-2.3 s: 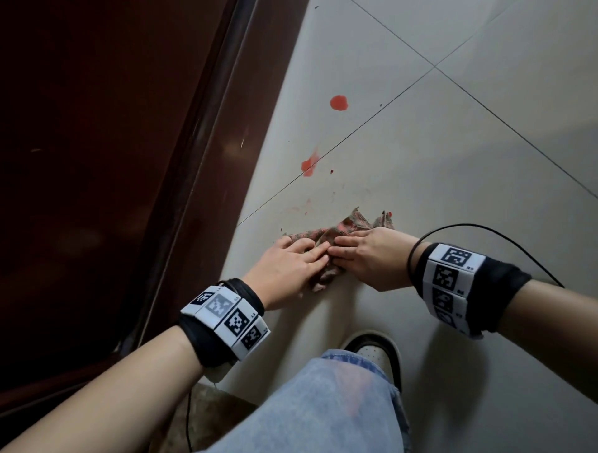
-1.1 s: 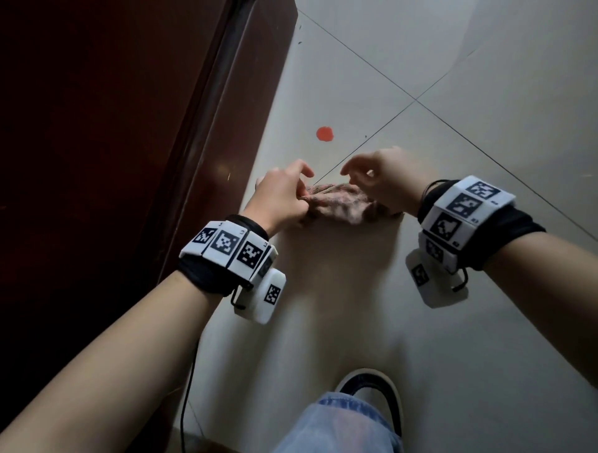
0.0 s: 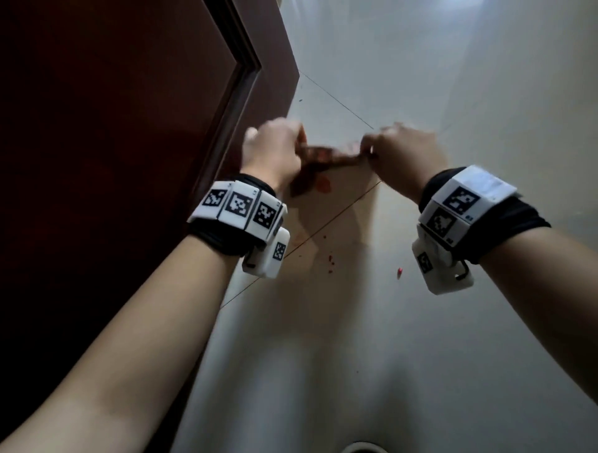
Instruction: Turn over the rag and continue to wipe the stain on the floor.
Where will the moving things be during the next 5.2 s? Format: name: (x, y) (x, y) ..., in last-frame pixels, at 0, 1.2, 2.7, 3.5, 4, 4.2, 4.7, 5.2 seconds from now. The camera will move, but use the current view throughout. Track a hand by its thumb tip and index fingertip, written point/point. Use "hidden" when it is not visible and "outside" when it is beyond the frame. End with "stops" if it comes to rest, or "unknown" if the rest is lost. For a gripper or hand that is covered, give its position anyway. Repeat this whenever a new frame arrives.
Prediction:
brown patterned rag: (327, 161) (345, 216) (368, 308) (380, 333) (386, 348) (367, 330) (321, 281) (305, 239)
left hand: (295, 151)/(302, 142) (336, 233)/(328, 189) (335, 298)/(346, 289) (338, 378)/(351, 374) (359, 380)/(361, 387) (342, 356)/(344, 359) (302, 286)/(306, 275) (285, 229)/(289, 217)
right hand: (370, 151)/(359, 150) (359, 231)/(346, 194) (395, 323)/(367, 302) (417, 365)/(397, 345) (438, 389)/(400, 362) (435, 394)/(390, 350) (345, 301)/(321, 265) (316, 260)/(304, 217)

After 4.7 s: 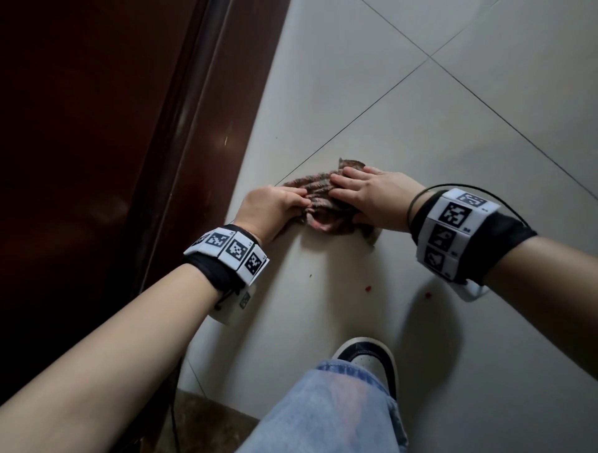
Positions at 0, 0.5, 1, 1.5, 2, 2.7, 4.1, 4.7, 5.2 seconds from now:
brown patterned rag: (325, 199) (308, 157) (306, 166) (330, 218) (367, 254) (399, 267) (422, 308) (418, 308) (427, 298)
left hand: (305, 204)/(309, 194) (287, 146)/(291, 134) (283, 179)/(284, 163) (295, 240)/(307, 223) (312, 293)/(330, 285) (372, 293)/(386, 300) (385, 309)/(400, 316) (370, 325)/(385, 335) (384, 326)/(393, 316)
right hand: (349, 217)/(325, 182) (320, 178)/(308, 133) (327, 189)/(303, 145) (369, 244)/(325, 200) (419, 281)/(355, 250) (440, 305)/(436, 301) (434, 341)/(430, 334) (431, 359)/(414, 356) (416, 309)/(419, 314)

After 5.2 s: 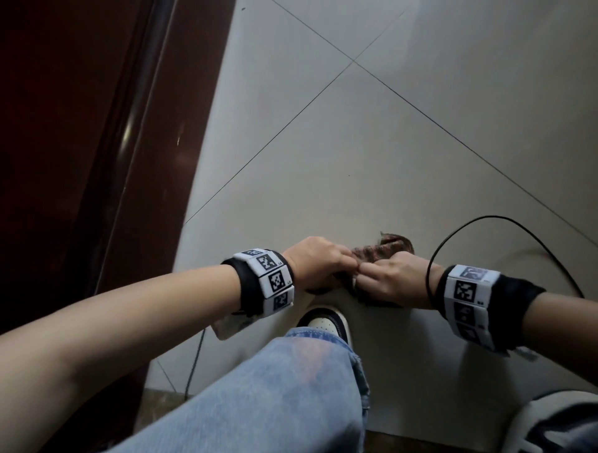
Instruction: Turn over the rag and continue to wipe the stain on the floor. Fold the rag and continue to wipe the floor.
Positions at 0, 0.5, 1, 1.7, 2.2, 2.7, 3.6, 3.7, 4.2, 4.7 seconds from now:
brown patterned rag: (369, 262) (366, 208) (367, 179) (371, 176) (374, 162) (388, 153) (358, 281) (358, 229) (318, 175) (336, 271)
left hand: (337, 293)/(343, 283) (362, 200)/(358, 190) (344, 155)/(362, 155) (341, 181)/(349, 173) (362, 151)/(363, 147) (357, 144)/(358, 146) (301, 148)/(307, 149) (297, 152)/(303, 151) (273, 158)/(280, 155) (319, 214)/(330, 217)
right hand: (359, 270)/(363, 276) (367, 187)/(368, 181) (362, 174)/(365, 157) (394, 164)/(379, 152) (381, 150)/(373, 144) (393, 145)/(385, 135) (372, 278)/(372, 280) (379, 228)/(377, 234) (328, 178)/(327, 167) (375, 290)/(338, 287)

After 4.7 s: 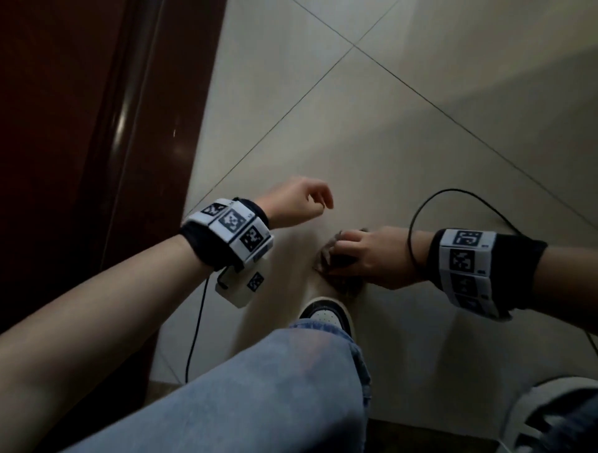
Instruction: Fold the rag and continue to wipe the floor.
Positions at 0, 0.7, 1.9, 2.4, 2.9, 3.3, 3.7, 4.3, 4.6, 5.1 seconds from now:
brown patterned rag: (338, 263) (368, 310) (306, 287) (362, 291) (478, 244) (432, 300) (351, 222) (476, 129) (537, 139) (526, 194)
left hand: (321, 206)/(332, 208) (350, 225)/(362, 230) (267, 184)/(277, 189) (286, 192)/(292, 198) (378, 206)/(380, 211) (373, 191)/(373, 197) (338, 181)/(340, 182) (388, 150)/(392, 151) (457, 149)/(461, 150) (532, 184)/(531, 170)
right hand: (378, 282)/(341, 279) (382, 316)/(377, 319) (322, 314)/(324, 313) (360, 298)/(365, 302) (484, 256)/(477, 258) (435, 301)/(436, 321) (355, 229)/(352, 228) (480, 121)/(483, 119) (531, 141)/(541, 137) (526, 201)/(542, 178)

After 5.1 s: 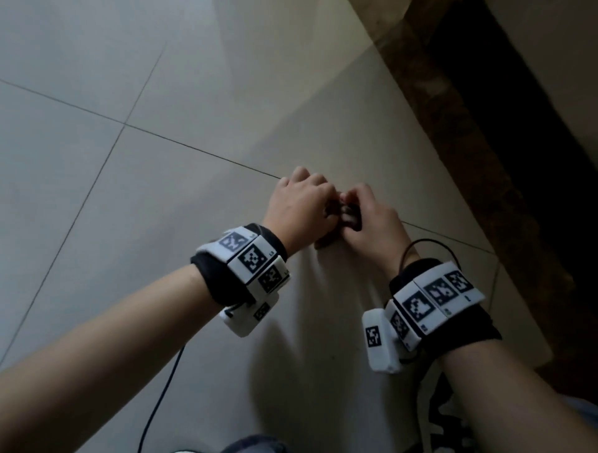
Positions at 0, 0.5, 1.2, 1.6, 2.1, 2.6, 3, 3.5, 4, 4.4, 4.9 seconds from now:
brown patterned rag: (340, 217) (352, 182) (381, 198) (352, 145) (317, 283) (327, 245) (412, 191) (373, 231) (315, 353) (322, 404) outside
left hand: (339, 208)/(335, 193) (349, 169)/(347, 153) (304, 159)/(318, 146) (268, 161)/(283, 152) (283, 179)/(296, 175) (273, 194)/(285, 189) (330, 200)/(343, 194) (318, 189)/(332, 186) (240, 265)/(260, 249) (256, 291)/(277, 273) (270, 299)/(292, 281)
right hand: (342, 224)/(344, 200) (363, 178)/(352, 162) (389, 207)/(386, 184) (363, 154)/(357, 125) (343, 290)/(310, 274) (333, 251)/(334, 242) (417, 196)/(425, 194) (380, 242)/(376, 220) (336, 353)/(353, 352) (359, 411)/(355, 401) outside

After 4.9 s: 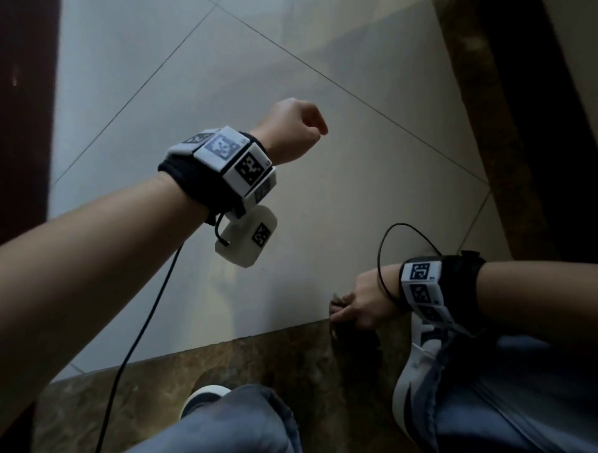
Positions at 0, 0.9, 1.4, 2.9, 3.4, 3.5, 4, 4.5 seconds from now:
brown patterned rag: (344, 315) (345, 333) (257, 236) (271, 229) (292, 314) (293, 312) (301, 306) (352, 153)
left hand: (311, 126)/(328, 126) (244, 161)/(261, 162) (211, 159)/(230, 158) (197, 171)/(212, 174) (215, 164)/(231, 167) (218, 164)/(234, 167) (226, 164)/(242, 167) (289, 145)/(303, 149)
right hand: (359, 318)/(336, 318) (366, 345)/(348, 340) (250, 211)/(245, 207) (264, 243)/(272, 237) (295, 336)/(294, 333) unknown

